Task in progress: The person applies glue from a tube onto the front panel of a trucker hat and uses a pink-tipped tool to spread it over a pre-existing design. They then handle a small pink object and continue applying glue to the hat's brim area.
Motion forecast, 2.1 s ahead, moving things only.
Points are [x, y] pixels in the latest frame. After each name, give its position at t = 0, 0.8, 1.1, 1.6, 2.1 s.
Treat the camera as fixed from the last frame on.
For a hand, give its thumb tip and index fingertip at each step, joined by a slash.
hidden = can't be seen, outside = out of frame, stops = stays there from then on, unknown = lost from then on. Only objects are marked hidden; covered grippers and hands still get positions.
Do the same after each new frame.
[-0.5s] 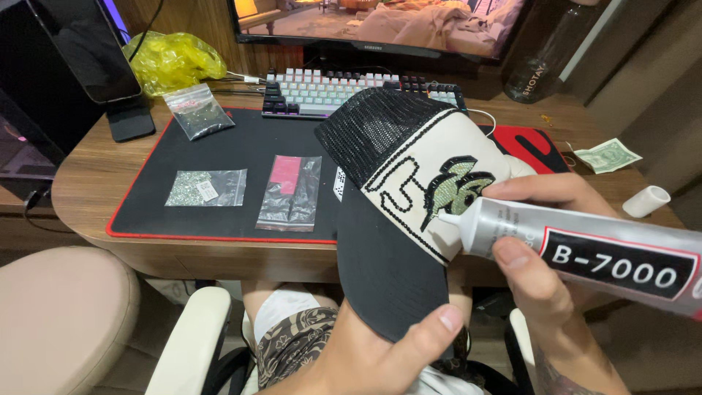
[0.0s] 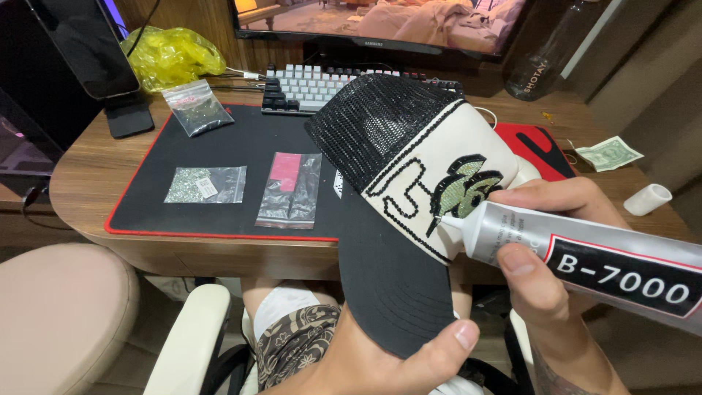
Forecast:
left hand: [473, 325]/[466, 300] [472, 327]/[459, 227] [472, 329]/[445, 332] [470, 329]/[460, 290] [469, 329]/[446, 216]

